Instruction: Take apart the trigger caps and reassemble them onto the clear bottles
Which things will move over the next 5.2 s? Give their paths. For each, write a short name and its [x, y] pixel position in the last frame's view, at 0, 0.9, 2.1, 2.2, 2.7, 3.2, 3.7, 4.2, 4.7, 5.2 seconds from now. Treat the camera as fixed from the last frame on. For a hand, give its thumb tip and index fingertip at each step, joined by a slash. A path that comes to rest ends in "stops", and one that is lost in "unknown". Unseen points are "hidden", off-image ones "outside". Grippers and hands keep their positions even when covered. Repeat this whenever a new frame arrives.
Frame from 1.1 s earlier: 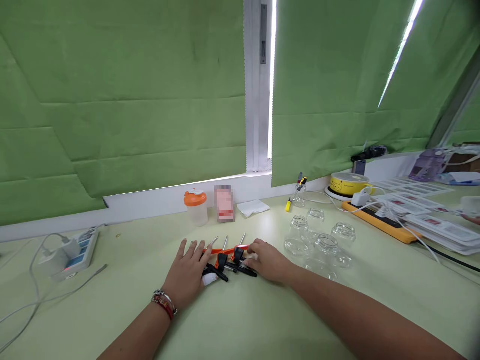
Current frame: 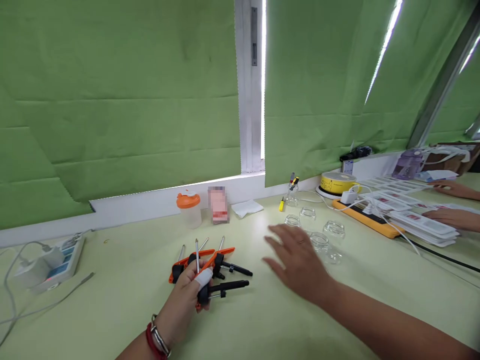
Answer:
orange and black trigger cap: [205, 290] [198, 283] [217, 290] [217, 292] [216, 291] [217, 294] [212, 289] [213, 293] [210, 286] [212, 287]
clear plastic bottle: [317, 251] [264, 277] [255, 287] [254, 290] [251, 288] [254, 293] [245, 290] [249, 292] [243, 285] [246, 285]
left hand: [214, 268]/[213, 267] [200, 259]/[204, 271] [218, 269]/[219, 282] [219, 270]/[221, 283] [218, 269]/[220, 287] [225, 276]/[223, 287] [216, 267]/[222, 278] [222, 275]/[221, 285] [214, 268]/[219, 278] [219, 271]/[218, 282]
right hand: [268, 256]/[265, 241] [273, 300]/[256, 261] [264, 317]/[251, 270] [264, 318]/[250, 271] [259, 318]/[248, 263] [256, 285]/[250, 267] [259, 318]/[250, 256] [255, 284]/[247, 274] [259, 310]/[249, 253] [259, 283]/[248, 258]

